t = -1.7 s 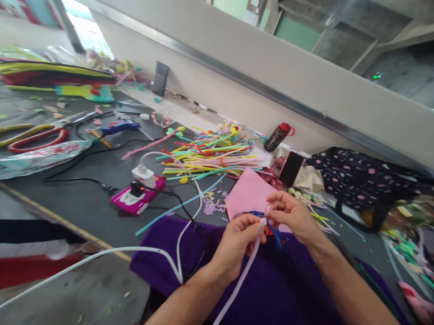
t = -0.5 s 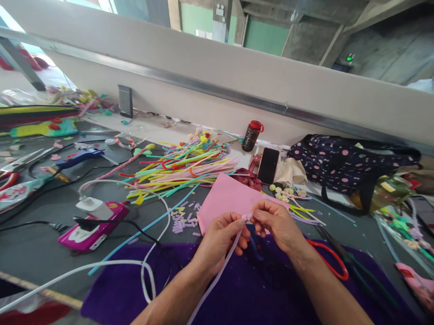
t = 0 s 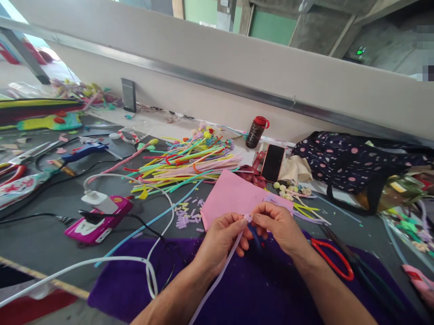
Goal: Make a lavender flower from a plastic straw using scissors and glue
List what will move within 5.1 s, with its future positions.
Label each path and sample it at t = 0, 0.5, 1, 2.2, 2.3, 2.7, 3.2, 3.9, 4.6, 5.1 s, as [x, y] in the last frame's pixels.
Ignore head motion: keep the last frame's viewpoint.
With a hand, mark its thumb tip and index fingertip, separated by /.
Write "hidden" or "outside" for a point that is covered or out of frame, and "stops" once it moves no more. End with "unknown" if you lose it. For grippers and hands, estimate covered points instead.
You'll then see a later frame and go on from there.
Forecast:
long lavender straw with flower tip: [220, 275] [218, 278] [214, 280] [215, 280] [215, 279] [217, 279] [228, 276] [226, 276] [234, 278] [230, 283]
small lavender straw piece: [250, 217] [249, 219] [249, 220] [251, 222] [250, 221] [248, 221] [244, 215] [245, 221] [252, 226] [246, 220]
left hand: [248, 218]/[248, 227] [251, 223]/[248, 225] [251, 227]/[247, 227] [251, 228]/[249, 232] [250, 227]/[249, 231] [247, 220]/[243, 226] [244, 220]/[242, 220] [250, 225]/[247, 229] [253, 228]/[249, 235] [249, 224]/[244, 232]
right hand: [253, 217]/[253, 221] [252, 218]/[253, 222] [253, 221]/[252, 225] [252, 221]/[254, 227] [252, 220]/[254, 226] [251, 225]/[252, 229] [246, 218]/[246, 227] [249, 223]/[248, 225] [325, 253]/[322, 251] [336, 261]/[331, 242]

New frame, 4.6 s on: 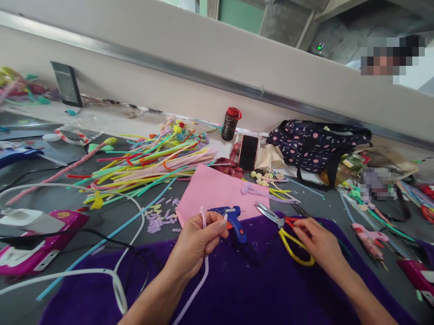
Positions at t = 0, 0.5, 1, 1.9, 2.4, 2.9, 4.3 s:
long lavender straw with flower tip: [205, 274] [202, 278] [198, 282] [199, 281] [197, 283] [202, 281] [206, 280]
scissors with yellow and red handles: [286, 229] [295, 231] [259, 245] [241, 246] [244, 247] [245, 245] [258, 244]
small lavender straw piece: [226, 218] [220, 213] [212, 210] [215, 219] [217, 219] [219, 219] [223, 214]
left hand: [227, 219]/[224, 227] [222, 217]/[219, 225] [215, 216]/[210, 222] [217, 222]/[211, 229] [220, 220]/[215, 230] [223, 221]/[215, 230] [224, 215]/[223, 213]
right hand: [296, 229]/[293, 228] [305, 233]/[301, 218] [260, 267]/[261, 214] [245, 257]/[243, 220] [247, 256]/[243, 222] [246, 256]/[245, 220] [256, 255]/[249, 221]

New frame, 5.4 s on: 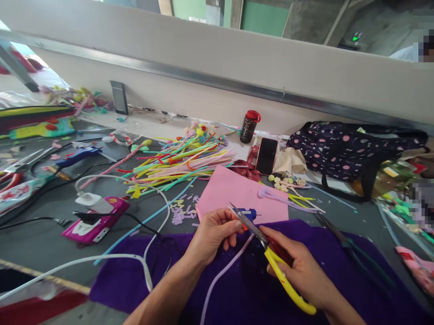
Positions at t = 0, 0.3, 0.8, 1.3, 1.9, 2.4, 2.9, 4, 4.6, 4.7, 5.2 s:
long lavender straw with flower tip: [221, 273] [221, 273] [221, 273] [221, 273] [221, 273] [221, 273] [221, 273] [210, 283] [208, 285] [211, 281] [217, 275]
scissors with yellow and red handles: [270, 252] [267, 252] [264, 253] [264, 252] [264, 251] [263, 251] [275, 242] [266, 212] [264, 215] [265, 221] [252, 246]
small lavender straw piece: [242, 222] [237, 221] [236, 222] [235, 222] [235, 221] [236, 223] [237, 224] [252, 236] [248, 233] [244, 232] [227, 223]
left hand: [244, 222]/[240, 225] [241, 220]/[238, 227] [239, 220]/[238, 226] [239, 222]/[236, 227] [239, 222]/[238, 227] [240, 222]/[239, 227] [238, 224]/[234, 227] [249, 234]/[255, 246] [250, 236]/[246, 244] [244, 229]/[240, 238] [228, 220]/[225, 228]
right hand: [265, 264]/[258, 230] [267, 264]/[261, 229] [266, 264]/[259, 229] [266, 264]/[258, 230] [264, 265]/[259, 229] [263, 264]/[258, 230] [268, 253]/[263, 225] [254, 227]/[253, 206] [258, 229]/[255, 204] [260, 236]/[257, 206] [251, 268]/[245, 225]

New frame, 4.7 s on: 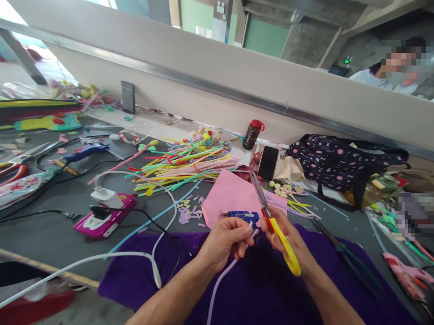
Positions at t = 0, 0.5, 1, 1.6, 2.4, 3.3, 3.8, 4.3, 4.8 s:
scissors with yellow and red handles: [272, 220] [258, 244] [263, 244] [262, 244] [262, 243] [268, 238] [262, 243] stops
small lavender straw piece: [252, 230] [238, 221] [238, 220] [237, 220] [238, 220] [241, 217] [238, 219] [240, 215] [236, 217]
left hand: [253, 227]/[249, 235] [239, 218]/[236, 226] [240, 219]/[237, 227] [239, 219]/[238, 225] [241, 219]/[239, 225] [241, 216]/[238, 225] [240, 218]/[239, 224] [240, 216]/[237, 225] [238, 216]/[235, 224]
right hand: [268, 233]/[263, 207] [256, 265]/[252, 225] [261, 258]/[256, 223] [260, 255]/[256, 222] [258, 256]/[255, 222] [262, 252]/[257, 222] [259, 254]/[257, 221] [263, 249]/[258, 221] [262, 254]/[255, 223]

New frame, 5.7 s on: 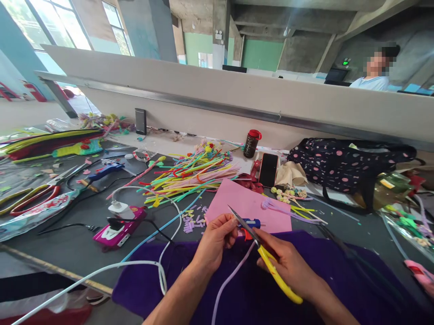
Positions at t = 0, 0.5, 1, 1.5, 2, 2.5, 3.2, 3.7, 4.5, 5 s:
scissors with yellow and red handles: [262, 248] [260, 253] [265, 252] [293, 237] [291, 238] [284, 251] [284, 252] [280, 253] [274, 256] [273, 257]
small lavender straw piece: hidden hidden hidden hidden hidden hidden hidden [227, 200] [239, 215] [242, 217]
left hand: [239, 219]/[235, 227] [236, 222]/[233, 231] [237, 223]/[236, 229] [245, 207]/[246, 209] [239, 198]/[241, 200] [190, 218]/[192, 217] [198, 211]/[201, 211] [228, 205]/[228, 199] [236, 214]/[234, 213] [243, 218]/[242, 224]
right hand: [259, 262]/[250, 231] [257, 268]/[249, 236] [259, 262]/[248, 238] [286, 243]/[280, 224] [286, 244]/[279, 224] [280, 260]/[275, 234] [280, 263]/[274, 234] [277, 263]/[270, 234] [272, 276]/[267, 239] [272, 267]/[265, 238]

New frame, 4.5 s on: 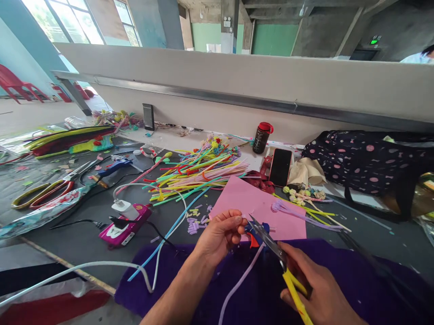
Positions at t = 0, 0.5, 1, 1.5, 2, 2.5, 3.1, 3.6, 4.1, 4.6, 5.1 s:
small lavender straw piece: [246, 220] [250, 223] [249, 226] [250, 227] [251, 228] [249, 230] [258, 240] stops
left hand: [243, 220]/[241, 217] [251, 224]/[250, 230] [255, 229]/[252, 235] [255, 228]/[251, 235] [255, 231]/[251, 235] [253, 234]/[251, 234] [263, 240]/[259, 244] [264, 238]/[261, 243] [261, 245]/[259, 245] stops
right hand: [285, 292]/[278, 248] [285, 281]/[277, 247] [285, 284]/[278, 248] [283, 283]/[278, 248] [283, 287]/[276, 249] [282, 297]/[277, 250] [280, 291]/[279, 246] [282, 288]/[279, 245] [283, 285]/[279, 244] [282, 287]/[280, 245] [287, 287]/[280, 247]

